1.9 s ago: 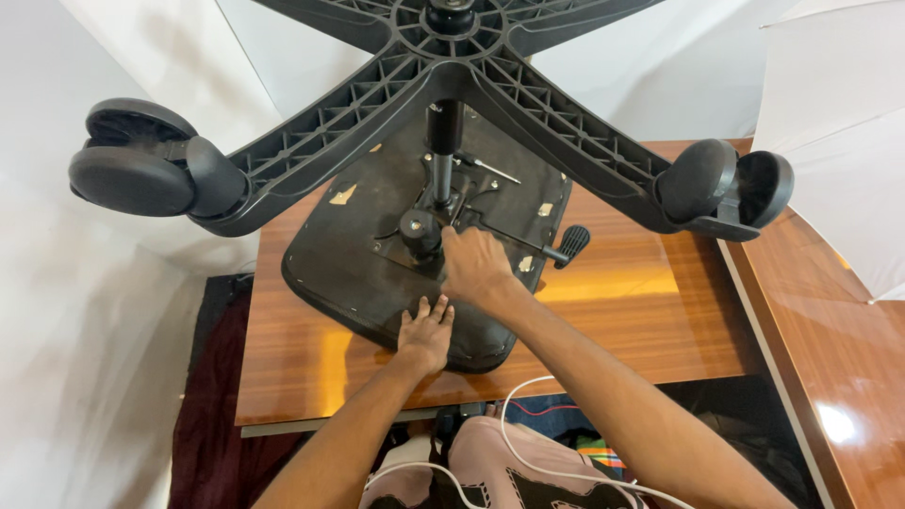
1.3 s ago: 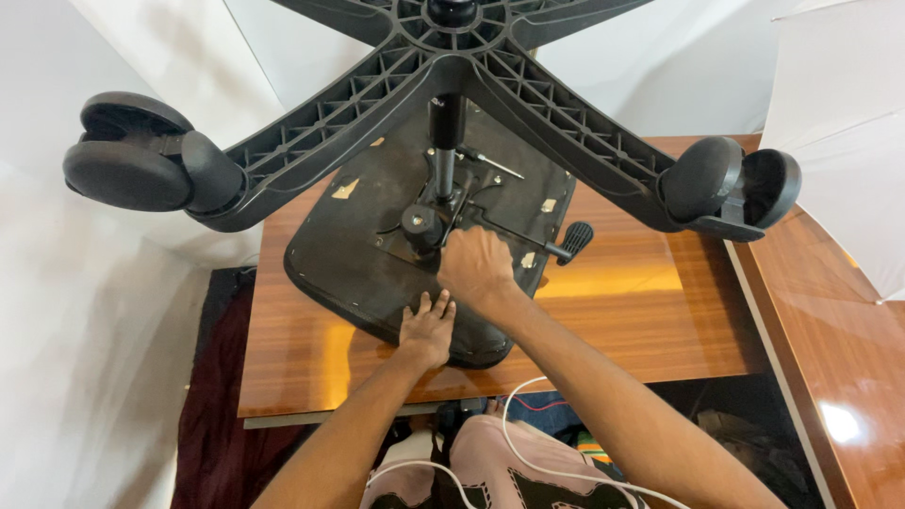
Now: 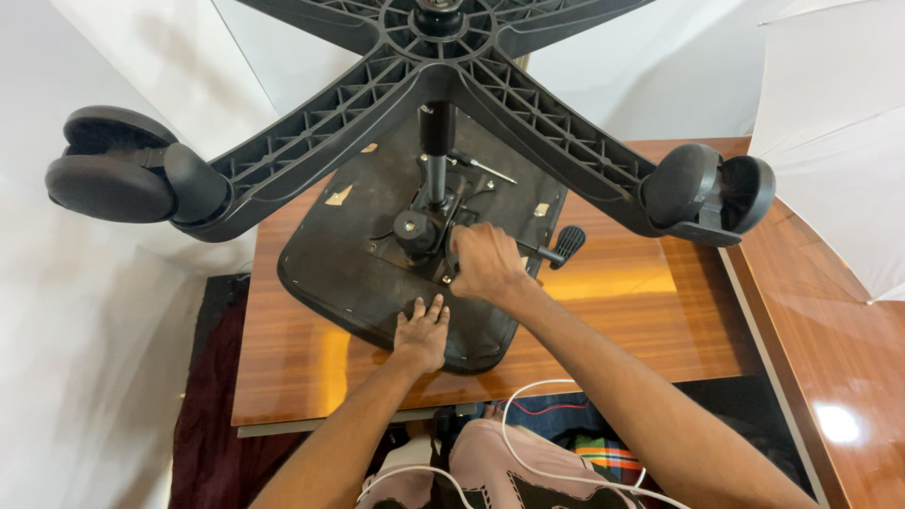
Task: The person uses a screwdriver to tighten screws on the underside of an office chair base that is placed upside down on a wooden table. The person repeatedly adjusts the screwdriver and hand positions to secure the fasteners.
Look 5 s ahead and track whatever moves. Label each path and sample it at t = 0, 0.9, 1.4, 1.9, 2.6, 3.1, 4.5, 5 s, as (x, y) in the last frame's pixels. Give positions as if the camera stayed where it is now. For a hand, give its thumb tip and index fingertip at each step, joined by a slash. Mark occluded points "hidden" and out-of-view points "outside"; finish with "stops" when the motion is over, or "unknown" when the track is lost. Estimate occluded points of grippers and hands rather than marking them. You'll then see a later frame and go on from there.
right hand: (471, 274)/(468, 254) (445, 270)/(451, 267) (455, 273)/(448, 259) (448, 277)/(451, 248) (443, 255)/(452, 242) (454, 243)/(475, 241) (430, 263)/(454, 245) (460, 266)/(449, 253)

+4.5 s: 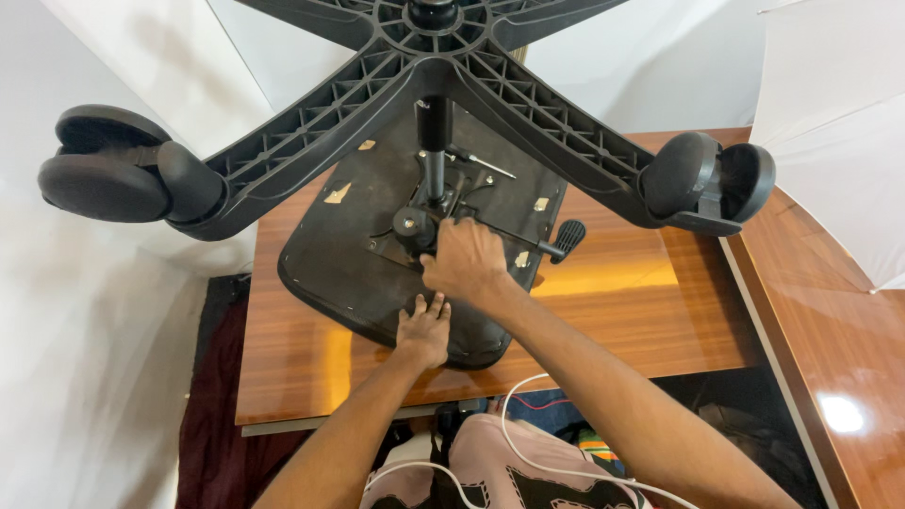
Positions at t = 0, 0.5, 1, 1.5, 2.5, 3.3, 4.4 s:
black-handled screwdriver: (447, 254) (450, 255) (452, 254) (451, 256) (451, 254) (454, 258) (494, 308)
right hand: (430, 261)/(454, 243) (461, 264)/(450, 250) (458, 249)/(469, 244) (458, 270)/(450, 242) (452, 268)/(456, 243) (470, 267)/(454, 242) (505, 335)/(514, 314)

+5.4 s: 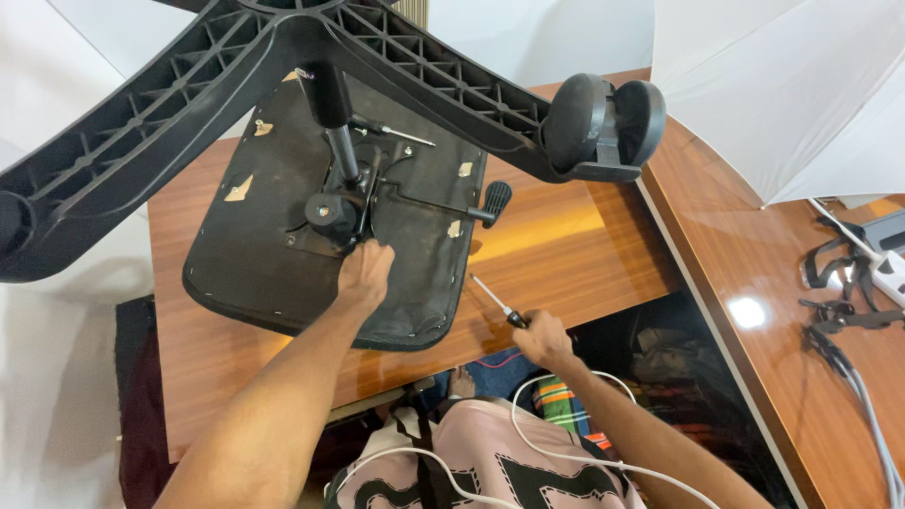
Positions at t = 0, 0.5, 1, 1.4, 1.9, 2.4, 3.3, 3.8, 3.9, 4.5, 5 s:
black office chair with wheeled base: (344, 151) (344, 151) (341, 145) (343, 145) (359, 147) (335, 166) (336, 151) (316, 163) stops
black-handled screwdriver: (508, 311) (520, 268) (464, 218) (458, 212) (445, 250) (384, 298) (372, 298) (383, 274) stops
left hand: (378, 263)/(382, 260) (379, 263)/(367, 240) (421, 346)/(385, 291) (396, 343)/(386, 294) (347, 334)/(351, 297) (304, 338)/(241, 321) (304, 321)/(283, 326) (340, 292)/(322, 273) (353, 293)/(335, 269) (364, 302)/(363, 286) (363, 302)/(362, 292)
right hand: (521, 330)/(520, 324) (507, 281)/(520, 302) (475, 232)/(463, 191) (473, 221)/(472, 206) (472, 260)/(471, 252) (416, 322)/(412, 299) (401, 300)/(394, 263) (411, 288)/(402, 266) (409, 289)/(405, 270) (386, 280)/(384, 264) (385, 283)/(382, 268)

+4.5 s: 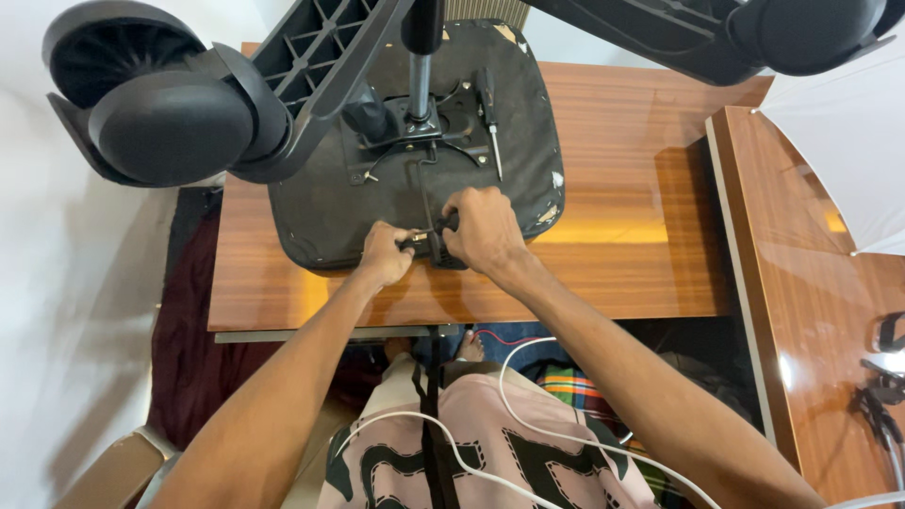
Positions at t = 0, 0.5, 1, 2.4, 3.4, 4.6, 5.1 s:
black-handled screwdriver: (444, 225) (444, 227) (441, 231) (418, 230) (424, 236) (411, 242) (407, 234)
left hand: (412, 250)/(413, 233) (411, 248)/(412, 239) (417, 248)/(414, 241) (420, 247)/(414, 252) (421, 235)/(416, 242) stops
right hand: (449, 228)/(450, 212) (448, 230)/(447, 215) (444, 233)/(443, 219) (399, 240)/(414, 209) (406, 218)/(438, 198) (422, 251)/(422, 208) (422, 235)/(427, 214)

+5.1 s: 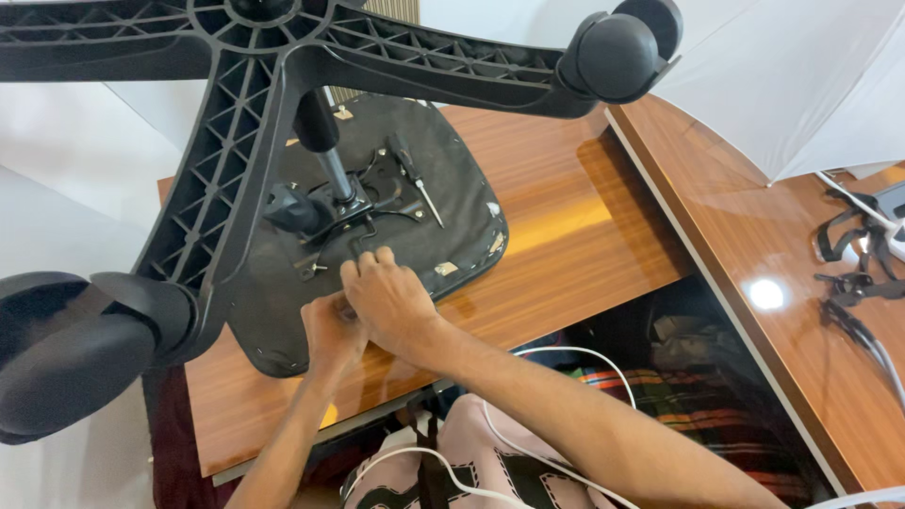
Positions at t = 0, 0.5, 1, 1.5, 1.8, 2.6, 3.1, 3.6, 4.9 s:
black-handled screwdriver: (351, 308) (347, 306) (349, 304) (340, 311) (349, 313) (353, 311) (353, 312) (360, 311) (350, 289)
left hand: (369, 302)/(363, 305) (366, 300)/(361, 289) (369, 298)/(363, 296) (352, 293)/(354, 291) (366, 307)/(362, 296) (370, 306)/(368, 310) (373, 308)/(369, 314) (371, 303)/(370, 314) (363, 300)/(352, 289)
right hand: (366, 303)/(363, 284) (360, 320)/(367, 276) (357, 294)/(373, 274) (337, 303)/(368, 285) (356, 314)/(352, 292) (354, 317)/(356, 290) (364, 316)/(361, 288) (360, 304)/(373, 285) (342, 302)/(341, 276)

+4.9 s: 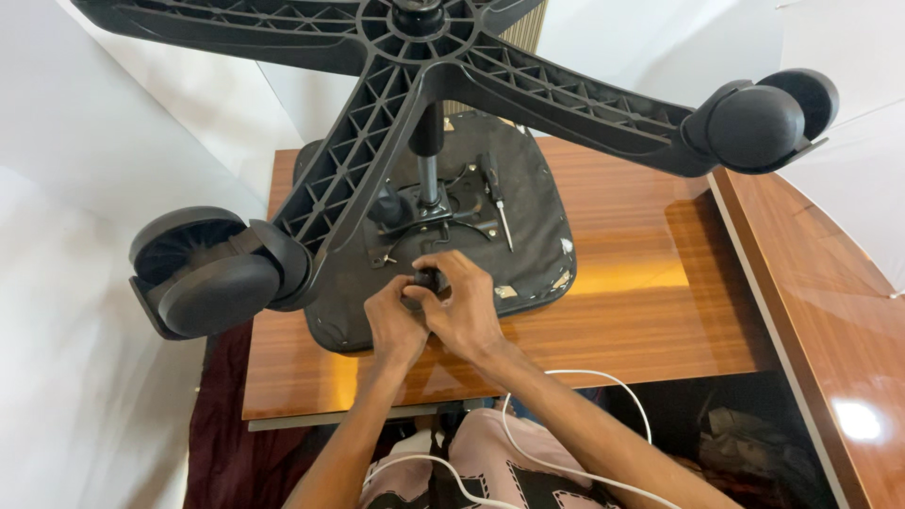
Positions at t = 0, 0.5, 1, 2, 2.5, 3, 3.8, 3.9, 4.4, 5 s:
left hand: (429, 293)/(422, 280) (436, 298)/(426, 289) (437, 298)/(425, 289) (425, 308)/(419, 314) (424, 301)/(423, 297) (430, 299)/(427, 290) (440, 299)/(428, 292) (442, 297)/(429, 283) (437, 298)/(425, 283) (436, 296)/(424, 276)
right hand: (415, 290)/(421, 265) (426, 292)/(422, 265) (428, 294)/(420, 270) (409, 306)/(402, 293) (424, 293)/(409, 277) (436, 287)/(410, 263) (428, 278)/(420, 253) (439, 277)/(423, 253) (431, 283)/(421, 257) (439, 290)/(418, 261)

